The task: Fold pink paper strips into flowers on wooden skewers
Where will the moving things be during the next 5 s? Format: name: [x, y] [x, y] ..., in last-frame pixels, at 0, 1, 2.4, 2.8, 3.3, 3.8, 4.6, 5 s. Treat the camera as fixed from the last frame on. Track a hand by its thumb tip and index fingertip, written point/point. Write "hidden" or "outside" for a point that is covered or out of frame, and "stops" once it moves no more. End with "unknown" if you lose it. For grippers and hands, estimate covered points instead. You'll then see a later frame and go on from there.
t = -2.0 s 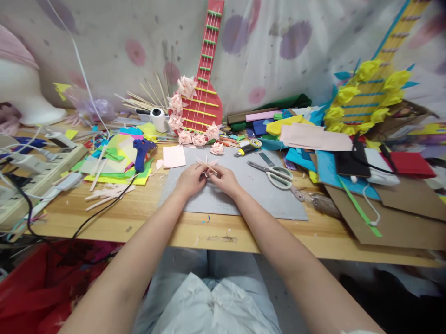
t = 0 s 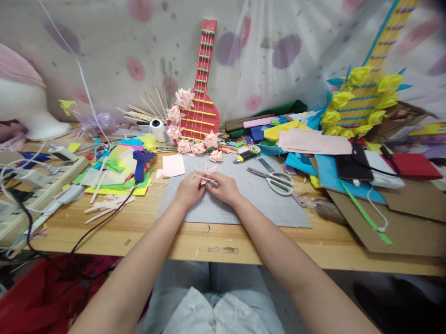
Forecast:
thin wooden skewer: [206, 178] [208, 175] [213, 171] stops
right hand: [209, 185]/[203, 177] [213, 181]/[208, 176] [212, 178]/[209, 176] [212, 177]/[210, 174] [212, 178]/[210, 173] [208, 184]/[208, 174] [210, 182]/[208, 174] [211, 181]/[209, 173]

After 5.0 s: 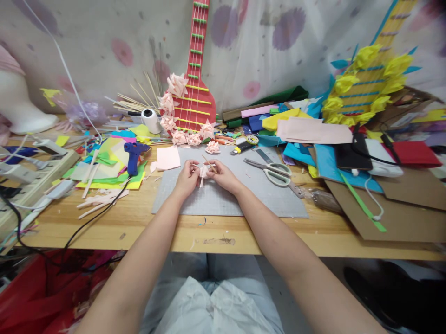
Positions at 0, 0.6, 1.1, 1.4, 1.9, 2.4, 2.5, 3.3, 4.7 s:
pink folded paper flower: [203, 172] [202, 167] [208, 152] [206, 159] [207, 159] [203, 159] [202, 164] [200, 162] [203, 167]
thin wooden skewer: [207, 162] [211, 167] [219, 163] [218, 165] [215, 168] [213, 166] hidden hidden hidden
left hand: [200, 170]/[198, 164] [199, 171]/[195, 162] [204, 162]/[211, 171] [209, 165]/[212, 162] [207, 160]/[205, 159] [202, 166]/[199, 165] [198, 165]/[196, 164] [196, 164]/[194, 163] [200, 164]/[195, 160]
right hand: [207, 173]/[205, 165] [210, 171]/[210, 172] [220, 164]/[216, 162] [221, 164]/[217, 162] [217, 167]/[214, 158] [210, 169]/[214, 162] [204, 172]/[212, 163] [205, 168]/[210, 172] [208, 170]/[208, 173]

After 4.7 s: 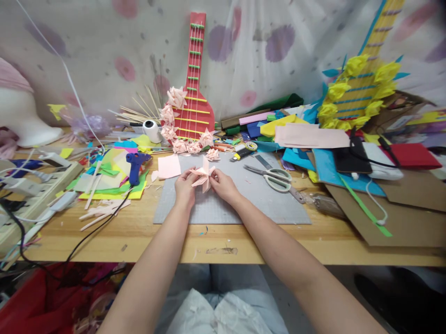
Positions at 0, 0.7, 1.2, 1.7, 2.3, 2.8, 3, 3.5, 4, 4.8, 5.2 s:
pink folded paper flower: [203, 174] [206, 171] [205, 175] [208, 173] [205, 176] [201, 176] [201, 176] [198, 175] [193, 173] [201, 170] [200, 172]
left hand: [201, 172]/[196, 168] [201, 172]/[187, 173] [203, 173]/[190, 170] [201, 173]/[189, 171] [201, 172]/[189, 171] [199, 170]/[189, 170] [199, 170]/[189, 171] [193, 170]/[180, 173] [191, 172]/[179, 175] [198, 175]/[187, 169] [199, 174]/[190, 168]

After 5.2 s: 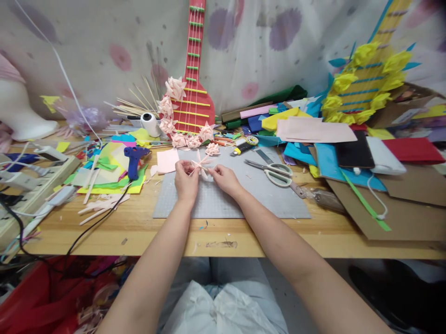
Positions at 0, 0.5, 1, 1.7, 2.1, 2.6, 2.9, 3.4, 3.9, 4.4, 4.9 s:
left hand: [198, 168]/[189, 163] [196, 169]/[189, 161] [196, 167]/[187, 162] [195, 168]/[189, 164] [190, 165]/[183, 164] [198, 167]/[185, 163] [203, 167]/[191, 163] [205, 168]/[195, 164] [197, 166]/[184, 167] stops
right hand: [208, 169]/[212, 176] [206, 171]/[211, 176] [206, 170]/[211, 175] [206, 171]/[209, 176] [205, 177]/[207, 175] [205, 176]/[210, 172] [208, 171]/[205, 166] [210, 166]/[209, 168] [205, 174]/[213, 166] [205, 172]/[212, 172] [201, 177]/[203, 173]

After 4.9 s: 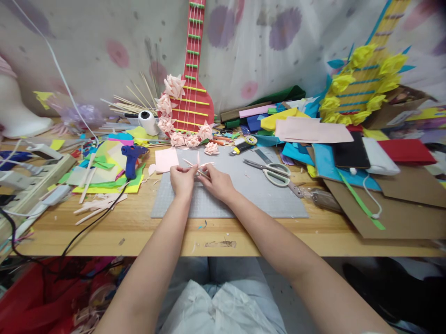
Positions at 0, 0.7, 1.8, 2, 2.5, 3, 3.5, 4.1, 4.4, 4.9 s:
left hand: [196, 166]/[183, 168] [203, 170]/[196, 166] [202, 173]/[196, 162] [203, 171]/[194, 161] [202, 170]/[194, 162] [200, 171]/[193, 163] [199, 174]/[193, 163] [201, 173]/[199, 162] stops
right hand: [200, 177]/[202, 172] [206, 170]/[209, 173] [204, 170]/[211, 176] [206, 168]/[210, 174] [207, 168]/[208, 171] [206, 169]/[209, 172] stops

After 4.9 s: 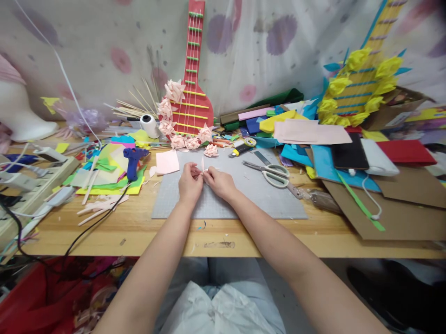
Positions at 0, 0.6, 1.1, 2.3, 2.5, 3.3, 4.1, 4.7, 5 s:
pink folded paper flower: [201, 170] [190, 167] [198, 171] [201, 169] [203, 168] stops
left hand: [200, 176]/[196, 166] [190, 170]/[176, 159] [195, 171]/[185, 158] [196, 173]/[193, 164] [199, 174]/[198, 165] [202, 176]/[206, 168] stops
right hand: [204, 174]/[206, 175] [208, 175]/[210, 176] [208, 175]/[210, 170] [209, 178]/[202, 168] [209, 178]/[201, 168] [208, 175]/[204, 171] stops

